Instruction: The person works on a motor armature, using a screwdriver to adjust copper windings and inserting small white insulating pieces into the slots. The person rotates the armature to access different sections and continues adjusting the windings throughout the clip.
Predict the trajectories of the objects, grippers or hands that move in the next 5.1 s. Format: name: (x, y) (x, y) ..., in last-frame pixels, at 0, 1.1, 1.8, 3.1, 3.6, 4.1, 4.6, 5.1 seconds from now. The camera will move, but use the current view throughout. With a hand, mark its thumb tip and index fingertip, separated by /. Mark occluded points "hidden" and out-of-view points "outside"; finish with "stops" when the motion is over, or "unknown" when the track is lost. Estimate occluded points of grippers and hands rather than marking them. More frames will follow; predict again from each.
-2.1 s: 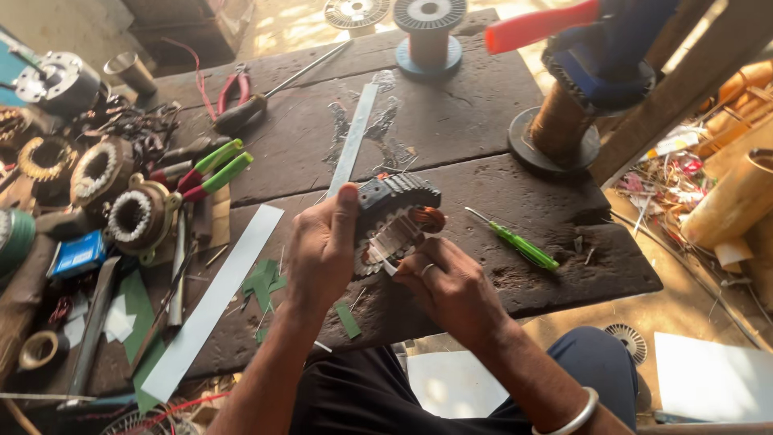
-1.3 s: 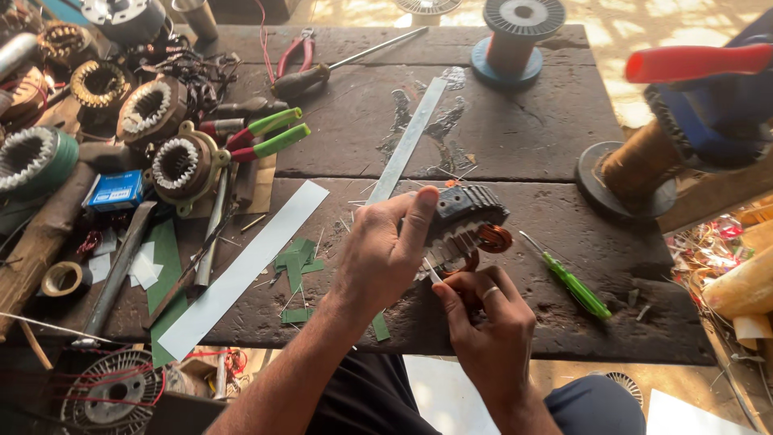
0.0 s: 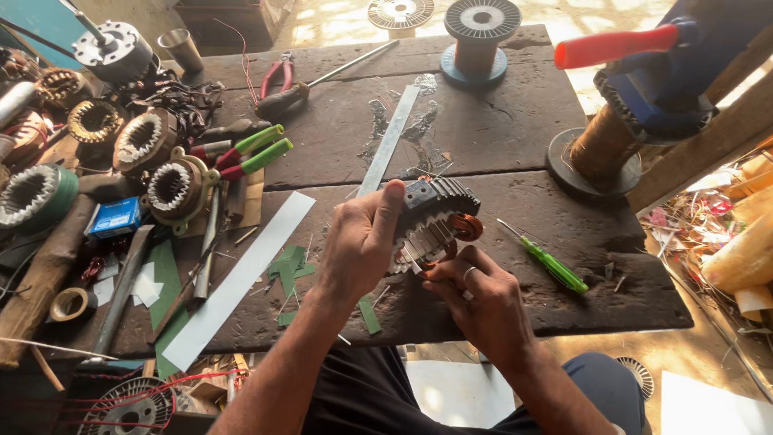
dark motor stator with copper windings: (430, 224) (432, 211) (431, 215) (426, 223) (423, 230) (449, 277) (445, 300) (439, 290)
left hand: (391, 184)/(389, 234) (393, 184)/(396, 233) (392, 184)/(398, 236) (385, 187)/(382, 235) (392, 207)/(391, 222) (441, 319)/(447, 251) (418, 337)/(446, 287) (417, 333)/(454, 301)
right hand: (426, 282)/(434, 272) (419, 270)/(426, 268) (414, 267)/(420, 266) (412, 268)/(420, 267) (475, 275)/(495, 243) (471, 293)/(483, 210) (468, 320)/(487, 272) (494, 323)/(490, 285)

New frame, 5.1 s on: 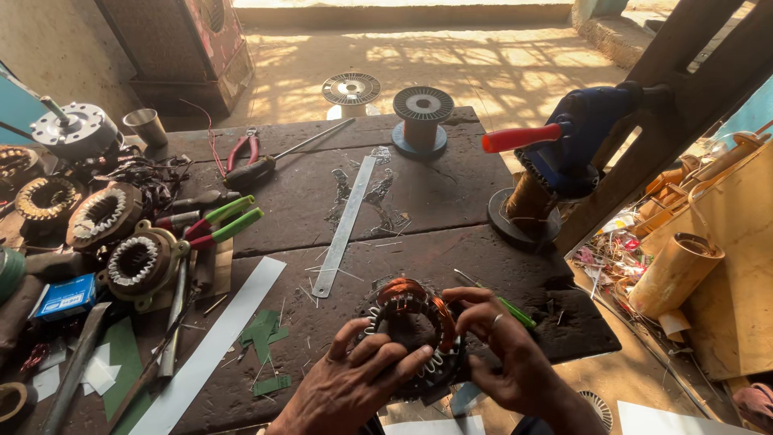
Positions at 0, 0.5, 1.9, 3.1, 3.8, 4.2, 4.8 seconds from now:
dark motor stator with copper windings: (411, 338) (405, 349) (404, 350) (406, 354) (404, 360) (398, 354) (395, 359)
left hand: (394, 383)/(425, 348) (396, 346)/(383, 307) (399, 296)/(399, 284) (388, 309)/(390, 298) (398, 307)/(401, 282) (396, 306)/(398, 290) (396, 292)/(396, 281)
right hand: (462, 364)/(455, 330) (417, 343)/(434, 294) (412, 302)/(401, 278) (421, 318)/(419, 306) (414, 311)/(411, 294) (409, 308)/(403, 294) (409, 307)/(402, 284)

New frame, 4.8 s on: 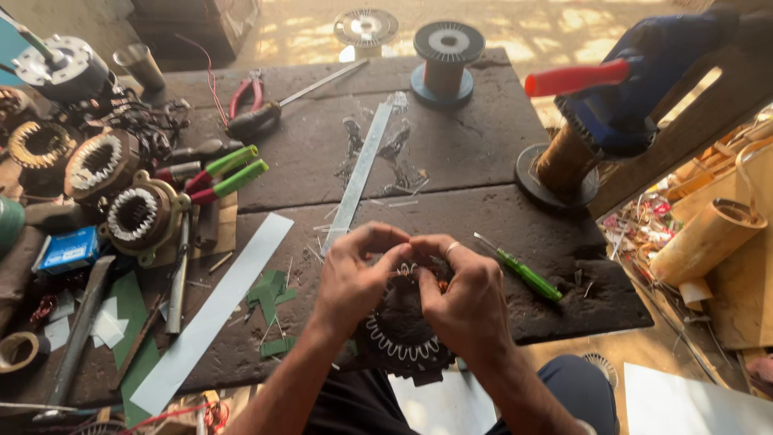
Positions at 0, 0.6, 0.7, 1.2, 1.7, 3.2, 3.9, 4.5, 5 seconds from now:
dark motor stator with copper windings: (403, 319) (408, 314) (407, 316) (418, 299) (416, 274) (419, 287) stops
left hand: (407, 250)/(407, 237) (394, 272)/(402, 238) (395, 272)/(403, 244) (440, 370)/(422, 305) (382, 299)/(409, 283) (439, 240)/(422, 229) (423, 237)/(436, 229) (425, 236)/(429, 218) (414, 235)/(417, 222)
right hand: (421, 265)/(414, 240) (422, 266)/(417, 252) (424, 269)/(418, 255) (498, 304)/(499, 260) (463, 283)/(482, 236) (432, 252)/(436, 207) (438, 246)/(440, 215) (433, 243)/(426, 211) (434, 246)/(424, 217)

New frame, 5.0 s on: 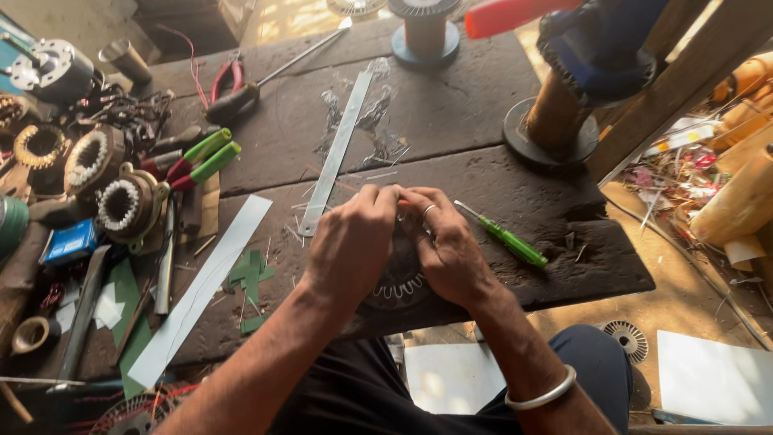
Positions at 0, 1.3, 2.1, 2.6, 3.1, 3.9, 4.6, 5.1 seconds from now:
left hand: (387, 212)/(390, 198) (391, 221)/(394, 190) (388, 217)/(388, 205) (392, 210)/(392, 203) (405, 221)/(412, 205) (368, 280)/(323, 217) (336, 179)/(318, 117) (335, 233)/(363, 170)
right hand: (409, 223)/(397, 192) (411, 224)/(404, 190) (410, 230)/(413, 186) (407, 228)/(402, 199) (420, 226)/(418, 203) (436, 223)/(433, 201) (428, 229)/(430, 196) (427, 228)/(428, 198)

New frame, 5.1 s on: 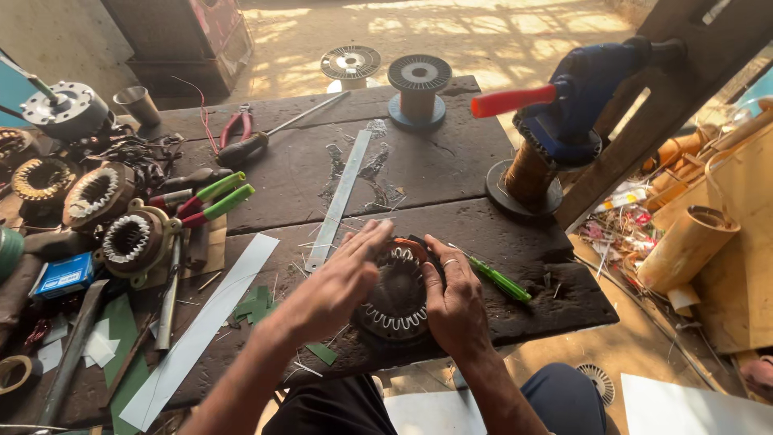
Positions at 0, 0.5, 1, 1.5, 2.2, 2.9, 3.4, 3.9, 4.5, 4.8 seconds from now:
left hand: (363, 265)/(377, 212) (344, 340)/(331, 295) (353, 301)/(351, 289) (348, 268)/(340, 251) (400, 283)/(365, 242) (380, 275)/(369, 247) (372, 259)/(371, 245) (372, 258)/(372, 246) (371, 261)/(374, 249) (324, 249)/(333, 227)

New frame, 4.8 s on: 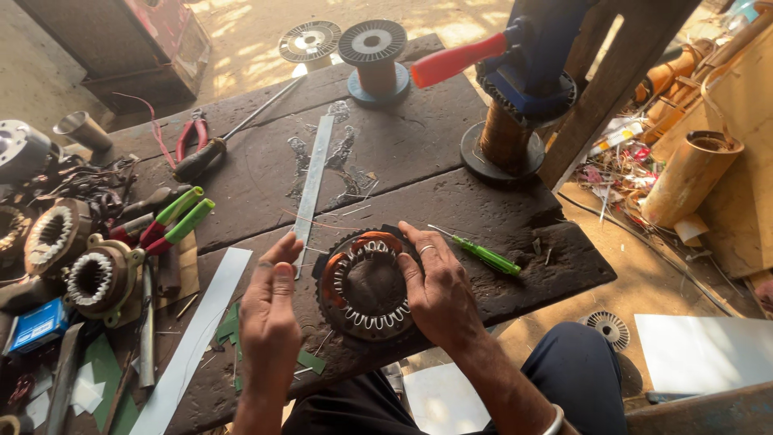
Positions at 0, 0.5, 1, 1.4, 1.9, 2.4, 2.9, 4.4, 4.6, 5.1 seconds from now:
dark motor stator with copper windings: (371, 284) (373, 284) (369, 282) (367, 290) (340, 294) (331, 299) (329, 290) (363, 270) (363, 273) (350, 279)
left hand: (283, 263)/(293, 235) (323, 229)/(281, 162) (400, 352)/(370, 293) (405, 340)/(383, 300) (295, 272)/(325, 281) (292, 292)/(313, 282) (313, 282)/(317, 273) (377, 345)/(352, 285) (378, 348)/(350, 293) (367, 341)/(348, 293)
right hand: (404, 256)/(403, 225) (403, 254)/(403, 225) (402, 260)/(404, 228) (393, 253)/(394, 217) (378, 340)/(371, 292) (350, 377)/(359, 326) (348, 350)/(352, 340) (398, 309)/(393, 302) (405, 313)/(397, 303) (432, 292)/(442, 237)

